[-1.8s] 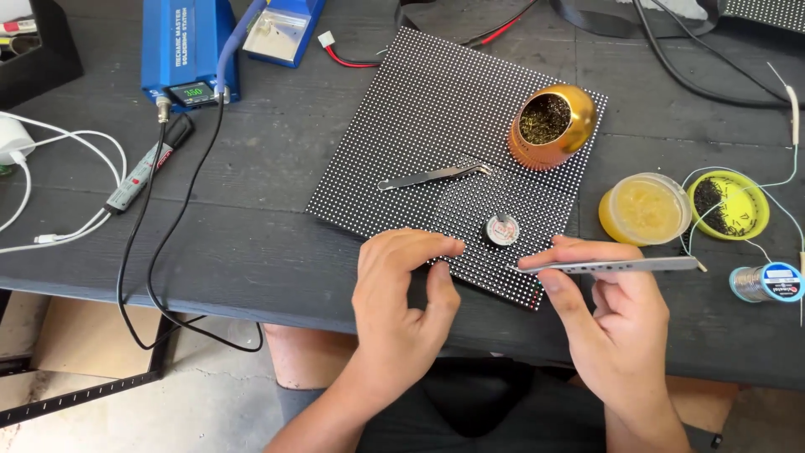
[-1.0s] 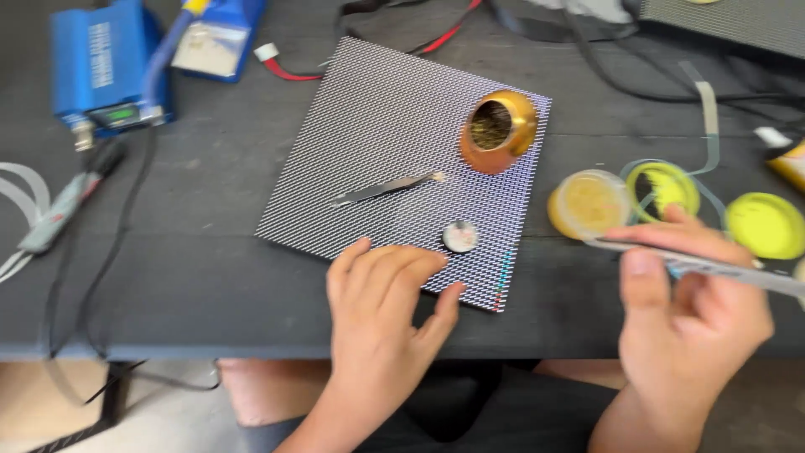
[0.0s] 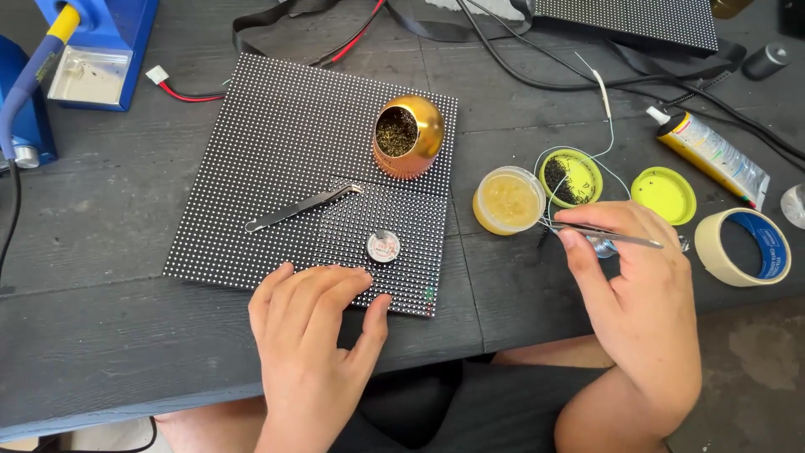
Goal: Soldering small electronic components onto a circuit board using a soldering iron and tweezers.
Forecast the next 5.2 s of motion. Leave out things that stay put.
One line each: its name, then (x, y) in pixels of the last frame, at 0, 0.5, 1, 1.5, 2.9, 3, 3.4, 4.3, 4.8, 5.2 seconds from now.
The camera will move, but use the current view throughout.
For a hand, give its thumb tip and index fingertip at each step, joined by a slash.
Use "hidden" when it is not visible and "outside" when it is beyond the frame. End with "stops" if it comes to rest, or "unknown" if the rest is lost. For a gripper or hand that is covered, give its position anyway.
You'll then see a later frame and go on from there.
silver perforated tweezers: (601, 234) (614, 235) (526, 267) (483, 258) (445, 253) (446, 255) (477, 256) (499, 253) (476, 257) (471, 257)
small round labelled tin: (382, 247) (382, 247) (382, 247) (382, 247) (382, 247) (382, 247) (396, 255) stops
left hand: (381, 292)/(368, 281) (381, 292)/(368, 281) (395, 306)/(376, 286) (345, 305)/(350, 297) (368, 284)/(347, 281) (372, 284)/(351, 275) (387, 282)/(367, 272) (397, 274)/(386, 264) (391, 272)/(381, 278) (382, 272)/(375, 278)
right hand: (568, 231)/(562, 221) (574, 228)/(566, 215) (480, 279)/(469, 266) (442, 275)/(435, 265) (413, 267)/(420, 258) (413, 267)/(421, 260) (441, 263)/(452, 259) (460, 259)/(473, 254) (441, 263)/(455, 255) (435, 266)/(450, 255)

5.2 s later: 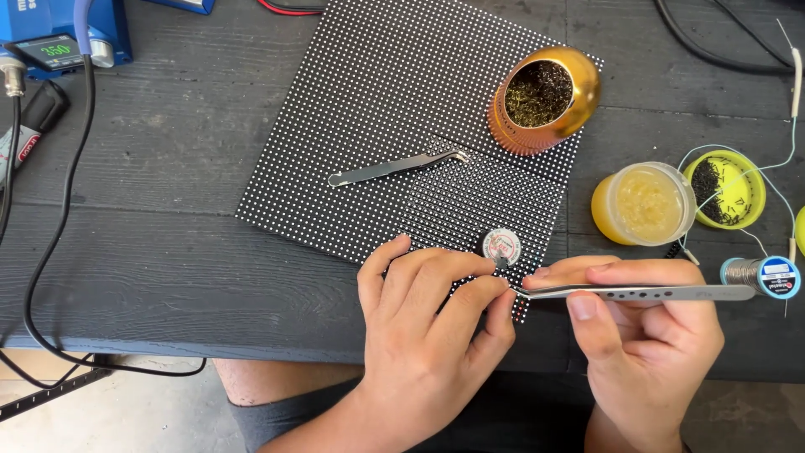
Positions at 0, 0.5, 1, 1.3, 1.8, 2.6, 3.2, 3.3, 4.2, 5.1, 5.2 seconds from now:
silver perforated tweezers: (636, 293) (633, 292) (640, 301) (644, 312) (696, 340) (680, 317) (612, 299) (609, 296) (575, 290) stops
yellow and blue soldering iron: outside outside outside outside outside (96, 401) (365, 376) (374, 361) (429, 355) (436, 347) (436, 346)
left hand: (504, 282)/(497, 289) (501, 284)/(494, 292) (489, 311)/(481, 323) (231, 335)/(226, 267) outside unknown
right hand: (576, 290)/(601, 281) (575, 286)/(598, 281) (581, 296)/(604, 289) (593, 300)/(608, 300) (633, 342)/(637, 329) (614, 328)/(624, 317) (559, 302)/(580, 291) (556, 299)/(576, 286) (527, 298)/(545, 279) stops

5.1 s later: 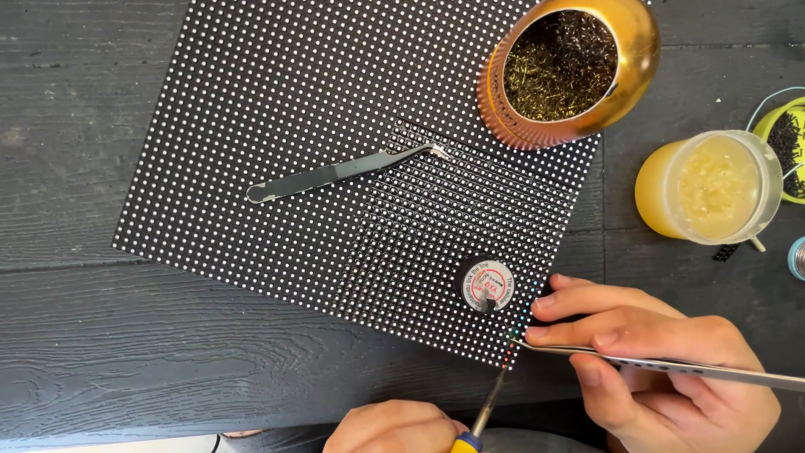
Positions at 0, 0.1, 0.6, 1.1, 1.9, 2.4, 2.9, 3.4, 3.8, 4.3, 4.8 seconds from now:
silver perforated tweezers: (662, 365) (660, 364) (658, 369) (656, 370) (704, 379) (701, 379) (699, 377) (703, 374) (674, 366) stops
yellow and blue soldering iron: (464, 445) (464, 443) (443, 436) (458, 416) (515, 386) (507, 383) (508, 384) hidden (479, 444) (469, 431) (468, 422)
left hand: (464, 430)/(467, 440) (474, 431)/(461, 437) (449, 429)/(464, 442) (471, 448)/(482, 438) (537, 388)/(536, 387) (518, 364)/(531, 380) (521, 364)/(532, 383) outside/(487, 450) outside outside/(470, 446) (445, 445)/(472, 440)
right hand: (588, 362)/(606, 337) (588, 362)/(607, 337) (585, 365)/(599, 340) (586, 370)/(605, 341) (627, 377)/(649, 358) (622, 378)/(647, 358) (618, 373)/(641, 355) (620, 368)/(642, 354) (596, 365)/(619, 342) stops

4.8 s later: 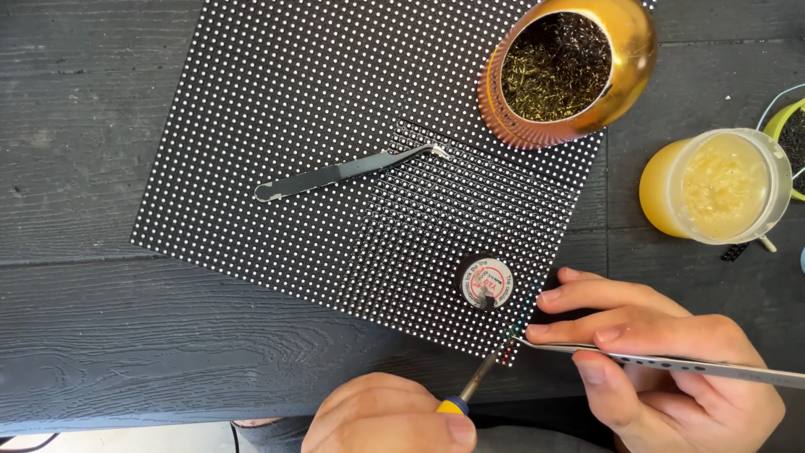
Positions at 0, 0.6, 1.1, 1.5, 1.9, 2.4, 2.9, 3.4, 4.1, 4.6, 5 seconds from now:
silver perforated tweezers: (664, 361) (661, 362) (660, 362) (706, 390) (780, 439) (751, 422) (678, 370) (649, 357) (642, 354) stops
yellow and blue soldering iron: (450, 410) (456, 410) (460, 411) (482, 396) hidden hidden (461, 448) (464, 427) (473, 421) (479, 419) (481, 417)
left hand: (436, 434)/(464, 431) (448, 426)/(465, 428) (461, 421)/(478, 433) outside unknown
right hand: (593, 359)/(611, 335) (589, 361)/(597, 329) (587, 360)/(598, 330) (615, 387)/(639, 367) (677, 435)/(705, 424) (653, 414)/(681, 405) (593, 364)/(612, 343) (580, 352)/(583, 330) (576, 353)/(574, 328) stops

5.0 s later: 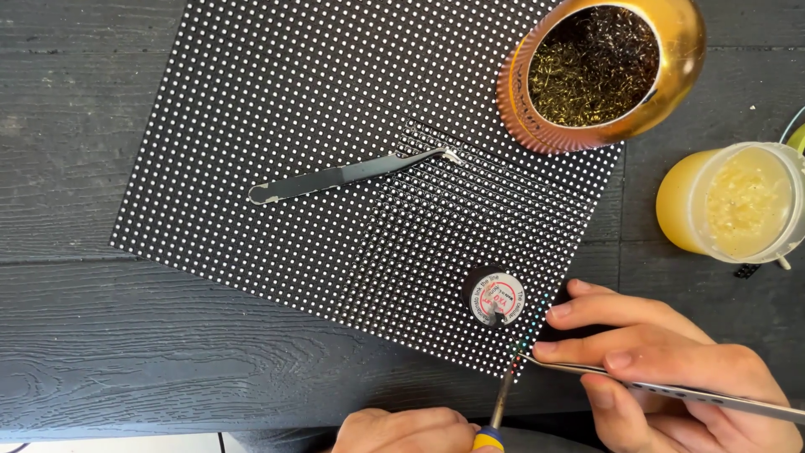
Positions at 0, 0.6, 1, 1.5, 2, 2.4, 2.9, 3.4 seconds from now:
left hand: (479, 448)/(478, 438) (491, 428)/(499, 439) (491, 426)/(502, 438) (471, 438)/(478, 442) (488, 428)/(496, 436) (491, 430)/(494, 437) (482, 438)/(478, 436) (490, 430)/(494, 435)

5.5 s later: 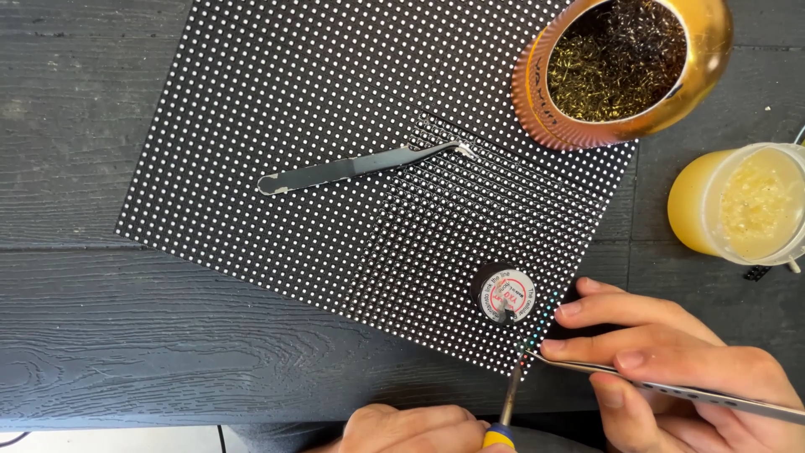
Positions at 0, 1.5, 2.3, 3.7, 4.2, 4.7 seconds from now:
left hand: (495, 431)/(490, 436) (502, 420)/(501, 435) (501, 422)/(500, 437) (499, 425)/(505, 437) (504, 425)/(506, 441) (502, 430)/(511, 444)

